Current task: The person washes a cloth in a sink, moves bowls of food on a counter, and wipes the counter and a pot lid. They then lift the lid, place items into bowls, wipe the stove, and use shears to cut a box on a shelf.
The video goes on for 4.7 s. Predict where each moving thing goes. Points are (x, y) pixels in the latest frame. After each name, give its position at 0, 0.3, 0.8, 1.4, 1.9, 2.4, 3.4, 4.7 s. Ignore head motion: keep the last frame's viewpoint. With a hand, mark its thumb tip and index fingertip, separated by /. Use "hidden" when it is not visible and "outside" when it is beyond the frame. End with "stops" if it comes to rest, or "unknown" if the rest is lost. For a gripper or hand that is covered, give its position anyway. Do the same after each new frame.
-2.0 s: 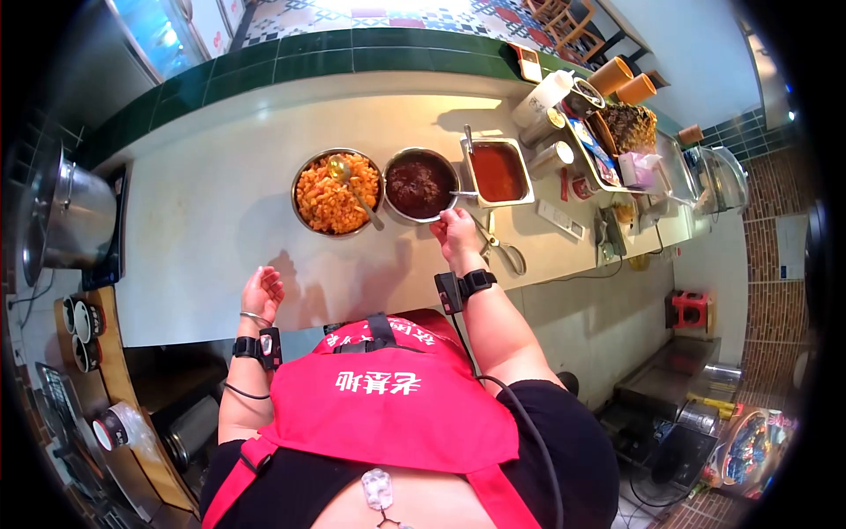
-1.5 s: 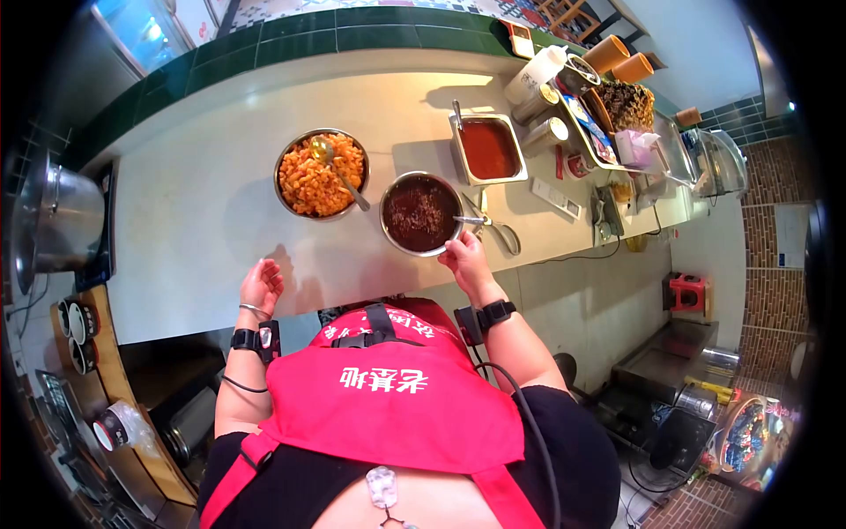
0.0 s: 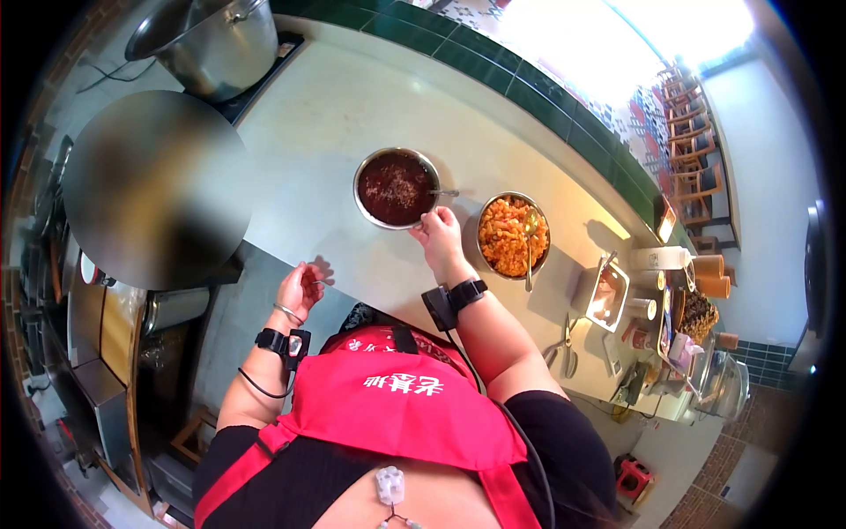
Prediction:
round steel pot of dark chili sauce: (397, 188) (418, 176) stops
rectangular steel pan of red sauce: (604, 296) (604, 296) (604, 296) (604, 296) (604, 296) (604, 296) (581, 277) (575, 285)
left hand: (303, 259)/(315, 266) (319, 247)/(330, 255) (409, 249)/(419, 250) (481, 265)/(473, 237) (477, 268)/(471, 244) (455, 282)/(456, 269) (452, 290)/(454, 279) (334, 313)/(338, 296)
right hand: (424, 213)/(429, 211) (442, 201)/(445, 200) (468, 289)/(465, 283) (520, 283)/(532, 265) (568, 316)/(569, 311) (598, 318)/(598, 317) (567, 299)/(568, 298) (480, 283)/(487, 271)

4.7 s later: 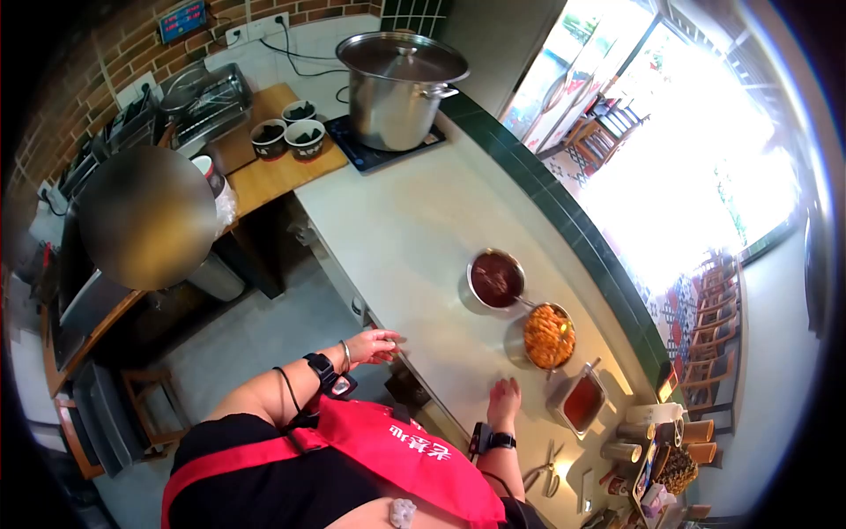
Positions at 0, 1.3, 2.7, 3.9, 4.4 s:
left hand: (393, 341)/(398, 334) (183, 366)/(186, 363) outside unknown
right hand: (505, 379)/(512, 373) (258, 283)/(258, 283) unknown

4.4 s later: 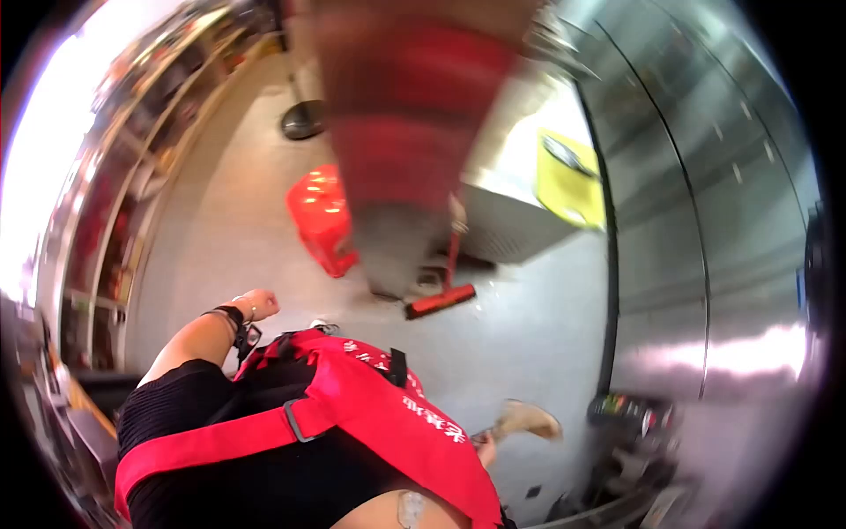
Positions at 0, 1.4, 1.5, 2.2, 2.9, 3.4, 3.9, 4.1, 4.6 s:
beige striped cloth: (526, 421) (43, 203) (37, 207) (21, 275) hidden hidden hidden hidden hidden
left hand: (276, 307)/(274, 306) (155, 352)/(158, 354) (153, 359)/(155, 361) (80, 345)/(82, 345) (44, 343)/(44, 342) (40, 337)/(40, 336) (34, 357)/(33, 357) unknown
right hand: (489, 431)/(486, 431) (46, 174)/(45, 180) (39, 182)/(38, 187) (45, 273)/(44, 271) (30, 303)/(28, 301) (31, 300)/(30, 301) (26, 309)/(26, 308) (23, 319)/(23, 318) (19, 315)/(21, 319)

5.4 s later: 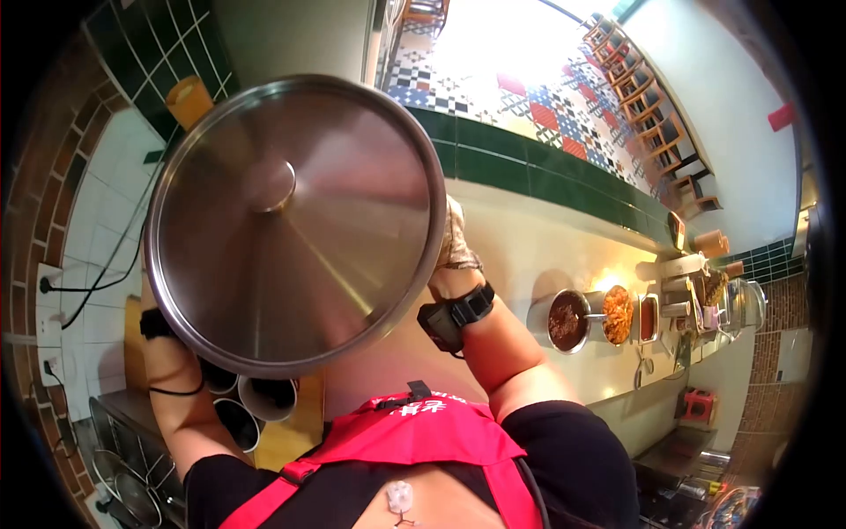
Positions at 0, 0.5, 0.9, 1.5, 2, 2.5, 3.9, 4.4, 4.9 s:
beige striped cloth: (456, 241) hidden hidden hidden hidden hidden (332, 253) (270, 209) (247, 284)
large steel stockpot: (297, 245) (378, 266) (467, 285) (493, 289) (466, 281) (443, 285) stops
round steel stockpot lid: (295, 222) (365, 255) (485, 277) (515, 284) (511, 267) (520, 255) stops
left hand: (170, 207)/(185, 206) (215, 233)/(238, 233) (329, 263)/(347, 281) (385, 304)/(395, 317) (405, 336)/(419, 342) (389, 379)/(398, 380) (290, 476)/(295, 469) (301, 467)/(306, 459) (299, 465)/(304, 459)
right hand: (391, 209)/(394, 197) (478, 252)/(479, 241) (571, 280)/(569, 270) (581, 269)/(577, 261) (552, 231)/(548, 224) unknown

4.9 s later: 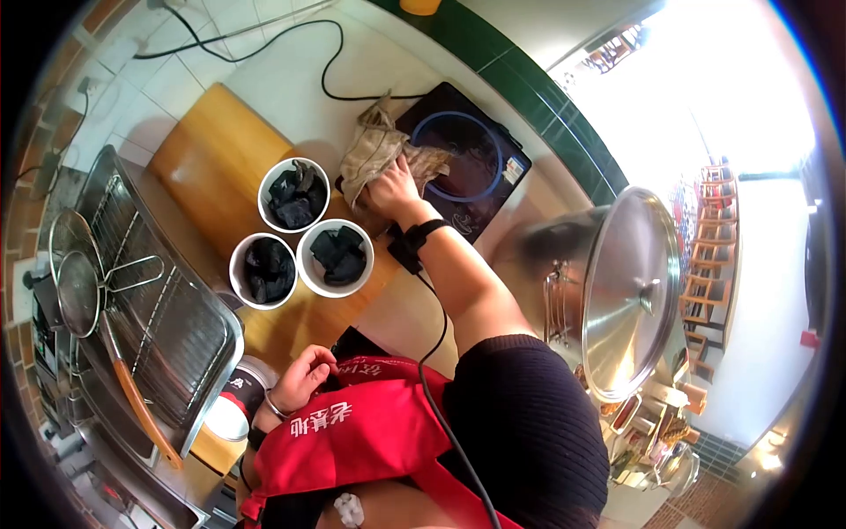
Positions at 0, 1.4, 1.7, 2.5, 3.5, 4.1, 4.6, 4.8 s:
beige striped cloth: (383, 152) (460, 284) (440, 219) (444, 103) (440, 266) (435, 336) (440, 317) (440, 316)
left hand: (328, 363)/(333, 358) (324, 406)/(332, 399) (320, 393)/(328, 387) (338, 357)/(343, 352) (338, 415)/(345, 406) (333, 428)/(340, 417) (339, 418)/(345, 409) (343, 409)/(348, 402)
right hand: (364, 182)/(363, 165) (467, 283)/(464, 272) (430, 222)/(439, 205) (441, 108)/(448, 104) (440, 282)/(440, 274) (436, 352)/(438, 343) (440, 332)/(445, 307) (435, 346)/(439, 316)

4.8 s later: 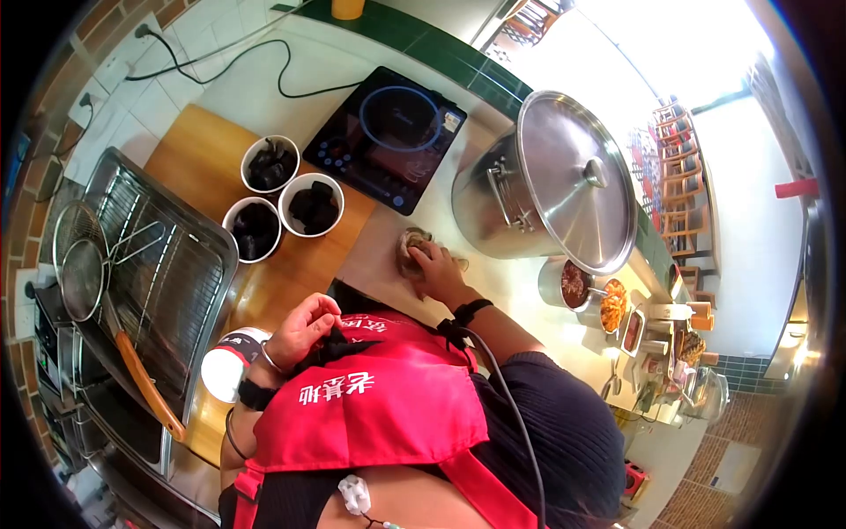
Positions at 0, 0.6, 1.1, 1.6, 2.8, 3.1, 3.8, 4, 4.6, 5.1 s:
beige striped cloth: (415, 251) (427, 266) (465, 305) (489, 306) (496, 310) stops
round steel stockpot lid: (576, 181) (576, 181) (576, 181) (576, 181) (574, 180) (603, 156) (644, 145) (638, 144) (576, 168) (563, 176)
left hand: (333, 313)/(338, 311) (350, 323)/(354, 319) (369, 356)/(373, 351) (405, 329)/(408, 329) (416, 283)/(416, 285) (419, 277)/(419, 279) (420, 277)/(420, 280) (421, 279)/(422, 281) (426, 284)/(426, 285) (424, 287)/(424, 289)
right hand: (416, 278)/(413, 247) (432, 287)/(431, 262) (468, 321)/(473, 297) (494, 319)/(501, 298) (597, 178)/(591, 156) (617, 155)/(610, 135) (646, 135)/(634, 124) (646, 141)/(636, 122) (610, 166)/(606, 147) (590, 174)/(585, 153)

